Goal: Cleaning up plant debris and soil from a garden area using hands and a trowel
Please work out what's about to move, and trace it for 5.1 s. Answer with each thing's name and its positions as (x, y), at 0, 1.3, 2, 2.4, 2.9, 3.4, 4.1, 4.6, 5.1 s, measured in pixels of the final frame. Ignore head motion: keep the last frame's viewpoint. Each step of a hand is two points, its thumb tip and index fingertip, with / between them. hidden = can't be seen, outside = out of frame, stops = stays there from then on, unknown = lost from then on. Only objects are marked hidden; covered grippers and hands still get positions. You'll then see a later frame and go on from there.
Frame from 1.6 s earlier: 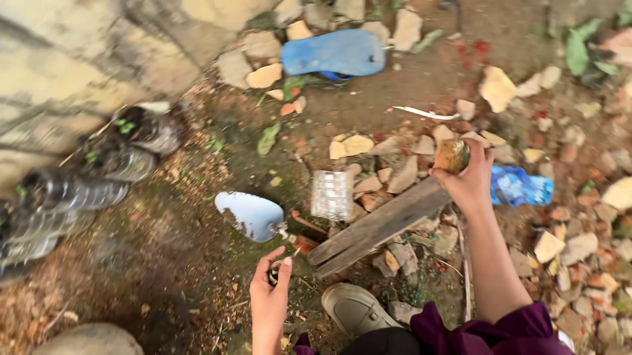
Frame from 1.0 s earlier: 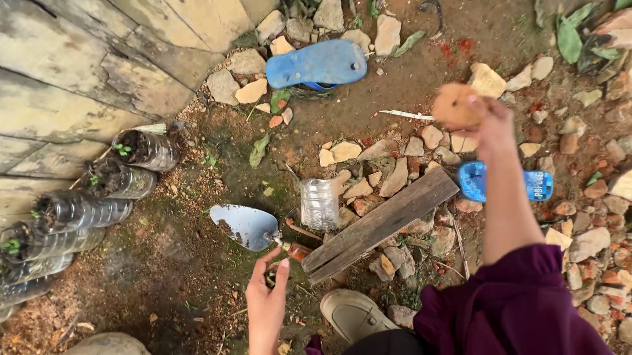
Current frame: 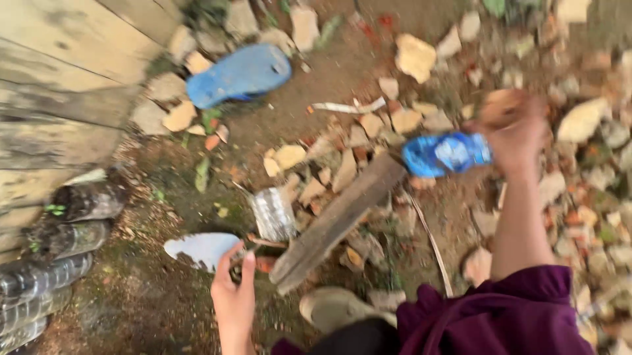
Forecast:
blue flip-flop: (449, 154) (454, 152) (275, 148) (275, 148) (275, 148) (291, 141) (281, 138) hidden hidden
blue flip-flop: (239, 76) (239, 76) (239, 76) (220, 41) (235, 121) (249, 116) (256, 161) outside hidden
small bunch of dry leaves and twigs: (237, 266) (266, 272) (219, 317) (221, 331) (226, 309) (225, 306) (219, 296) (218, 302) (218, 308)
left hand: (250, 255)/(244, 244) (280, 261)/(272, 242) (222, 308)/(217, 297) (222, 321)/(218, 313) (231, 298)/(222, 287) (229, 299)/(220, 287) (221, 284)/(215, 274) unknown
right hand: (468, 122)/(508, 95) (425, 157)/(439, 150) (274, 83)/(246, 57) (244, 23)/(233, 18) (225, 157)/(210, 136) (255, 159)/(251, 132) (260, 190)/(276, 161) outside unknown

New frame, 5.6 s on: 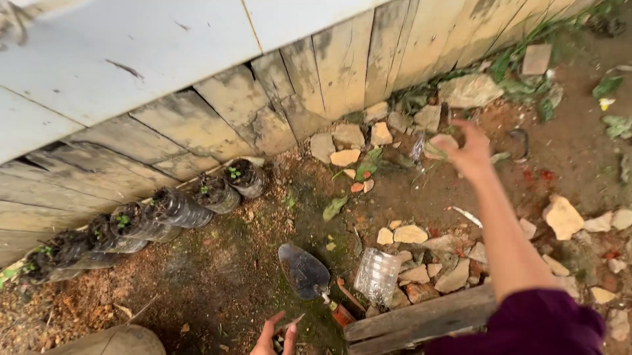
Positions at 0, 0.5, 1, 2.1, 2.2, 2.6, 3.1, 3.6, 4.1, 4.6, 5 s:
clear plastic wrapper: (418, 148) (418, 148) hidden (395, 143) (388, 148) (338, 180) (342, 153) (305, 177) hidden hidden hidden
small bunch of dry leaves and twigs: (283, 333) (280, 334) (288, 329) (294, 330) (296, 327) (298, 325) (288, 328) (292, 331) outside outside hidden
handful of green leaves and grass: (434, 166) (441, 158) (458, 164) (368, 167) (370, 169) (339, 212) (333, 186) (294, 206) (288, 197) outside outside
left hand: (296, 323)/(283, 311) (293, 324)/(281, 314) (300, 319)/(290, 308) (303, 322)/(296, 310) (305, 321)/(297, 308) (305, 315)/(298, 311) (295, 320)/(288, 311) (300, 321)/(292, 312) outside/(137, 347) outside outside
right hand: (434, 141)/(450, 123) (455, 162)/(456, 152) (462, 162)/(464, 161) (368, 166)/(373, 161) (377, 168)/(374, 164) (358, 216)/(330, 201) (350, 178)/(333, 177) (306, 201)/(289, 193) (284, 198)/(290, 194) outside outside

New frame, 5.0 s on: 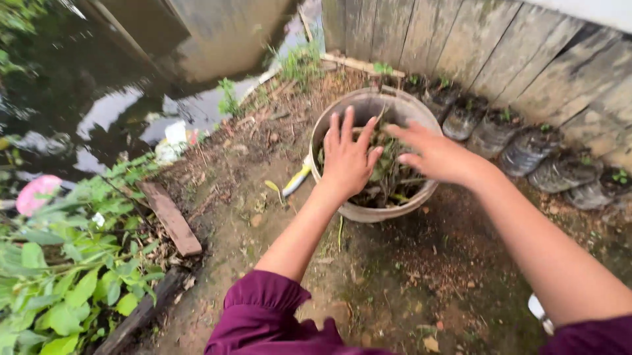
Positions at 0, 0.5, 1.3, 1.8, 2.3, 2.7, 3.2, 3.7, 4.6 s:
clear plastic wrapper: hidden hidden (405, 140) (406, 142) (407, 141) (467, 128) (477, 225) (468, 279) (468, 279)
left hand: (380, 150)/(372, 122) (359, 154)/(361, 143) (385, 156)/(394, 123) (397, 167)/(403, 140) (438, 173)/(433, 137) (361, 166)/(376, 162) (381, 196)/(379, 137) (352, 173)/(379, 168) (341, 180)/(311, 173)
right hand: (397, 159)/(386, 128) (419, 154)/(393, 134) (401, 138)/(402, 128) (412, 136)/(416, 129) (422, 144)/(427, 138) (477, 117)/(482, 116) (501, 200)/(481, 176) (453, 179)/(452, 155) (379, 219)/(385, 222)

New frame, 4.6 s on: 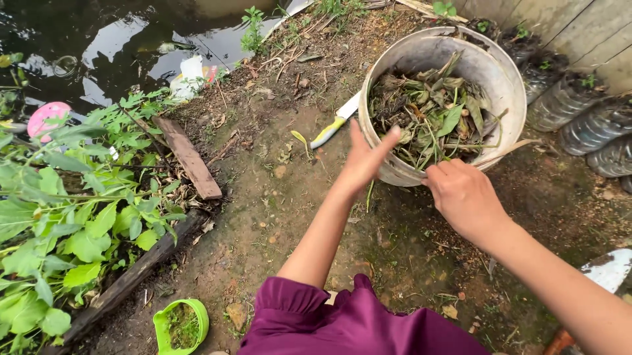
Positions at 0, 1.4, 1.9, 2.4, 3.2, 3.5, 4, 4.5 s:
dirty white bucket: (441, 106) (439, 182) (441, 182) (441, 185) (442, 182) (443, 183) (444, 182) (448, 173)
clump of wilted leaves and stalks: (430, 116) (430, 116) (430, 116) (430, 116) (430, 116) (433, 186) (435, 185) (439, 177)
left hand: (400, 131)/(356, 122) (384, 246)/(359, 205) (390, 245)/(358, 201) (390, 250)/(358, 205) (391, 249)/(356, 207) (391, 250)/(354, 209) (398, 246)/(353, 212) (395, 245)/(360, 198)
right hand: (427, 181)/(431, 185) (397, 242)/(403, 202) (402, 250)/(414, 221) (402, 252)/(415, 230) (397, 239)/(394, 171) (386, 229)/(392, 148) (416, 246)/(404, 212) (447, 193)/(430, 183)

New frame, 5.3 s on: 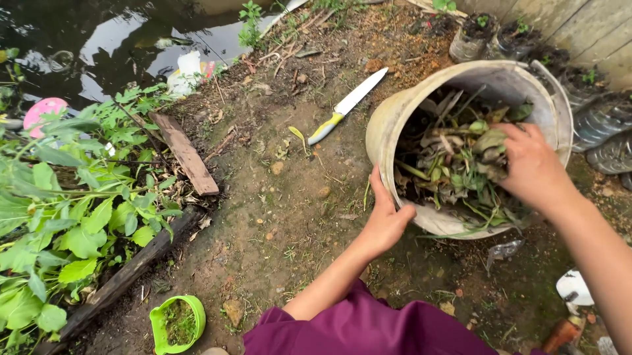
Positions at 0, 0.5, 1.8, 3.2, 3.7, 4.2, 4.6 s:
dirty white bucket: (469, 148) (464, 139) (474, 150) (462, 130) (461, 134) (484, 167) (482, 186)
clump of wilted leaves and stalks: (459, 160) (459, 147) (469, 148) (478, 107) (486, 115) (467, 188) (464, 199)
left hand: (412, 207)/(378, 162) (402, 201)/(370, 154) (426, 223)/(388, 172) (407, 195)/(368, 154) (404, 200)/(363, 157) (414, 220)/(385, 170) (404, 240)/(382, 190)
right hand: (503, 179)/(488, 151) (515, 158)/(508, 119) (464, 180)/(486, 120) (492, 124)/(526, 80) (512, 123)/(528, 89) (498, 210)/(471, 202) (456, 216)/(440, 193)

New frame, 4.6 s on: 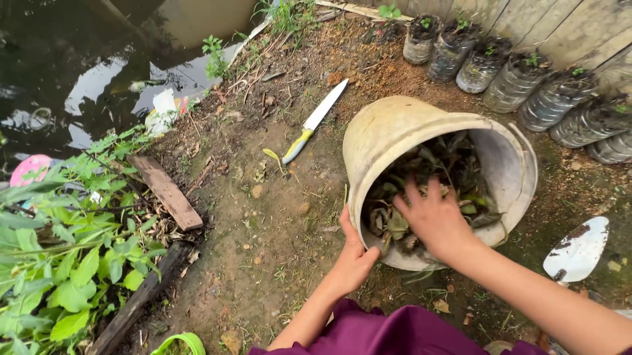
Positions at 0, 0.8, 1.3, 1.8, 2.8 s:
dirty white bucket: (440, 183) (431, 181) (420, 173) (398, 145) (396, 142)
clump of wilted leaves and stalks: (430, 197) (426, 203) (415, 186) (387, 151) (387, 151)
left hand: (377, 247)/(349, 201) (373, 247)/(344, 204) (369, 243)/(339, 204) (369, 223)/(327, 192) (371, 220)/(325, 193)
right hand: (426, 214)/(406, 195) (386, 188)/(395, 170) (373, 195)/(387, 173) (417, 216)/(413, 168) (417, 208)/(394, 182)

